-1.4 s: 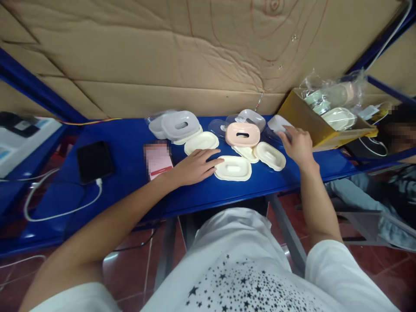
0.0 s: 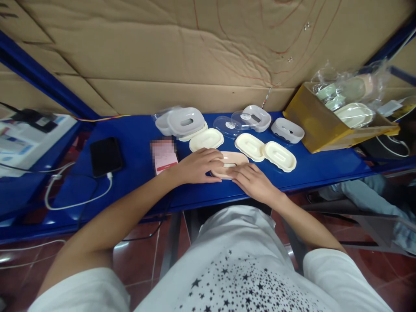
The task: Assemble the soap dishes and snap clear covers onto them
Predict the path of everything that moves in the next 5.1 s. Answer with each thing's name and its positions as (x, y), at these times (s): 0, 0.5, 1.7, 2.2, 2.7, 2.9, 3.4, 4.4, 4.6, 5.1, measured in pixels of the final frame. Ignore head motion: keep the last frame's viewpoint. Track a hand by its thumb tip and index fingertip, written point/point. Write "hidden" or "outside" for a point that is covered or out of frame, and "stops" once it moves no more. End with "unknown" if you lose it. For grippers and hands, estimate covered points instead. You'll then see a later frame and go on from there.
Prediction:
pink slotted soap tray: (229, 164) (231, 169) (227, 169) (228, 172) (226, 172) (226, 172) (226, 171) (227, 162) (225, 156) (224, 153)
cream soap dish base: (250, 146) (250, 146) (250, 146) (250, 146) (250, 146) (250, 146) (250, 146) (250, 146) (256, 150) (257, 167)
clear plastic cover: (245, 119) (244, 117) (227, 165) (229, 167) (227, 168) (227, 169) (227, 167) (226, 158) (225, 153) (224, 150)
left hand: (221, 180)/(224, 167) (222, 176)/(225, 169) (222, 181)/(233, 159) (223, 190)/(235, 156) (222, 190)/(234, 158) (222, 193)/(233, 158) (222, 186)/(232, 156) (221, 174)/(226, 151) (221, 167)/(224, 146) (220, 163)/(225, 149)
right hand: (234, 180)/(222, 176) (240, 134)/(234, 115) (228, 186)/(222, 155) (227, 187)/(220, 164) (226, 187)/(220, 167) (225, 187)/(218, 167) (232, 187)/(226, 160) (245, 175)/(242, 154) (250, 170)/(247, 160) (270, 141)/(264, 132)

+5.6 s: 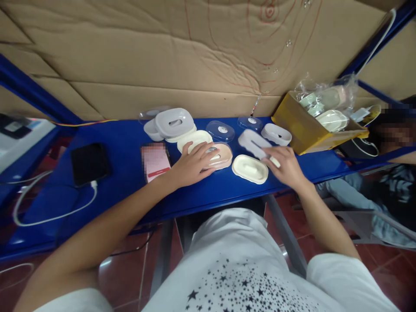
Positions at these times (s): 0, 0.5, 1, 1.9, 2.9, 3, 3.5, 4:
pink slotted soap tray: (217, 156) (217, 156) (217, 156) (213, 155) (213, 155) (213, 155) (226, 147) (236, 139)
grey slotted soap tray: (255, 145) (249, 167) (249, 169) (249, 169) (232, 179) (232, 179) (238, 177) (240, 176)
cream soap dish base: (275, 161) (275, 161) (275, 161) (275, 161) (275, 161) (275, 161) (285, 163) (269, 167)
clear plastic cover: (216, 153) (216, 153) (216, 152) (212, 151) (212, 151) (212, 151) (225, 144) (236, 135)
clear plastic cover: (220, 131) (220, 131) (220, 131) (252, 164) (235, 176) (235, 176) (240, 174) (241, 173)
left hand: (213, 168)/(219, 153) (213, 168)/(219, 153) (214, 169)/(219, 154) (219, 183)/(234, 172) (223, 192)/(229, 186) (224, 193)/(228, 186) (220, 180)/(226, 160) (225, 196)/(225, 192)
right hand: (261, 151)/(257, 143) (254, 183)/(247, 173) (246, 143)/(238, 138) (259, 178)/(257, 163) (243, 196)/(238, 175) (244, 193)/(239, 173) (285, 177)/(281, 169) (269, 182)/(266, 174)

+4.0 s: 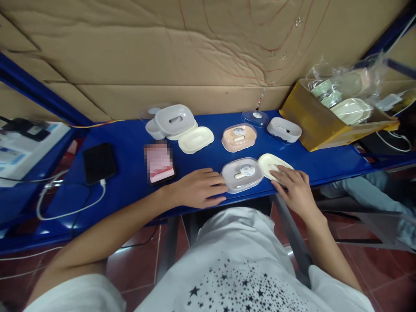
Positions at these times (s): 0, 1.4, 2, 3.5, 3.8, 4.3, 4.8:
grey slotted soap tray: (242, 175) (271, 144) stops
grey slotted soap tray: (175, 119) (222, 164) (217, 168) (225, 164) (225, 164) (227, 165) (227, 160)
cream soap dish base: (274, 166) (223, 184) hidden hidden hidden hidden hidden
clear plastic cover: (244, 172) (273, 140) stops
clear plastic cover: (154, 111) (154, 111) (154, 111) (158, 109) (161, 115) (225, 158) (227, 156)
left hand: (225, 196)/(227, 191) (218, 177)/(222, 175) (218, 182)/(219, 173) (156, 104)/(142, 96) (162, 107)/(157, 112) (208, 156)/(209, 159) (216, 171)/(221, 158)
right hand: (274, 181)/(271, 173) (237, 180)/(237, 154) (227, 182)/(219, 172) (237, 178)/(231, 162) (236, 179)/(232, 157) (239, 177)/(242, 151) (240, 172)/(237, 151)

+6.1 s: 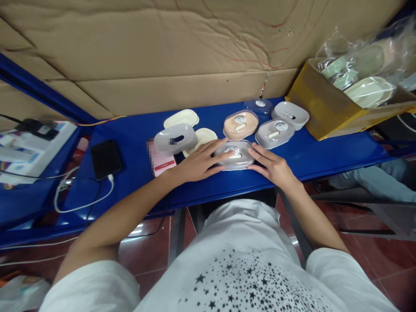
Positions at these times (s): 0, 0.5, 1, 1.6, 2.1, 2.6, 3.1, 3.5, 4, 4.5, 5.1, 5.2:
grey slotted soap tray: (233, 156) (227, 157) (228, 131) (228, 126) stops
grey slotted soap tray: (176, 140) (176, 140) (179, 136) (192, 130) (220, 163) (223, 165) (224, 158) (224, 158) (228, 159) (231, 161) (227, 161) (227, 157)
cream soap dish base: (205, 138) (205, 138) (205, 138) (198, 148) (218, 178) hidden hidden hidden hidden hidden hidden hidden
cream soap dish base: (182, 119) (182, 119) (182, 119) (182, 119) (182, 119) (182, 119) (186, 128) (191, 126) (185, 128) stops
clear plastic cover: (233, 152) (227, 152) (227, 125) (227, 120) stops
clear plastic cover: (259, 106) (259, 106) (259, 106) (259, 106) (259, 106) (259, 106) (259, 106) (261, 105) (266, 104) (236, 157) (228, 158) (228, 153)
left hand: (223, 168)/(236, 154) (224, 168)/(234, 152) (186, 147)/(184, 124) (198, 134)/(193, 126) (221, 179)/(227, 159) (221, 184)/(232, 162) (189, 140)/(188, 133) (193, 139)/(196, 133) (215, 170)/(218, 157) (221, 174)/(224, 139) (217, 170)/(223, 146) (214, 162)/(218, 140)
right hand: (250, 168)/(246, 148) (241, 169)/(238, 143) (243, 140)/(239, 127) (217, 157)/(209, 144) (234, 182)/(226, 161) (237, 182)/(225, 171) (234, 181)/(226, 166) (263, 112)/(261, 104) (267, 105)/(272, 97) (244, 173)/(246, 156) (237, 174)/(231, 157) (238, 171)/(233, 154)

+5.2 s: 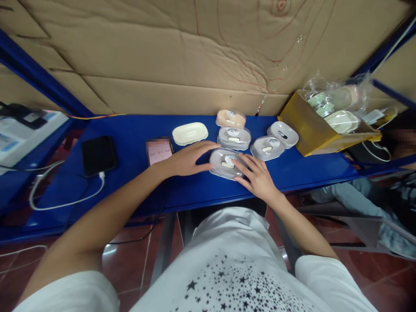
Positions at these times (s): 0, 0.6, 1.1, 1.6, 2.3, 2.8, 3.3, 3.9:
grey slotted soap tray: (226, 164) (228, 151) (223, 151) (209, 149) (209, 150) (209, 150) (201, 138) (181, 121)
grey slotted soap tray: (283, 133) (283, 133) (280, 134) (253, 157) (253, 164) (264, 163) (243, 169) (231, 170)
cream soap dish base: (190, 133) (196, 136) (192, 131) (192, 131) (193, 126) (239, 162) (224, 178) (224, 184)
clear plastic cover: (228, 160) (229, 146) (224, 146) (209, 145) (210, 146) (210, 146) (201, 133) (181, 116)
left hand: (215, 167)/(220, 147) (190, 143)/(192, 138) (213, 165)/(217, 155) (206, 155)/(206, 147) (185, 137)/(185, 134) (224, 179)/(223, 179) (203, 152)/(211, 147) (217, 187)/(224, 170)
right hand: (236, 178)/(232, 161) (258, 146)/(252, 136) (280, 144)/(277, 136) (266, 172)/(259, 162) (256, 180)/(253, 174) (266, 174)/(265, 168) (250, 187)/(245, 178) (243, 186)/(232, 178)

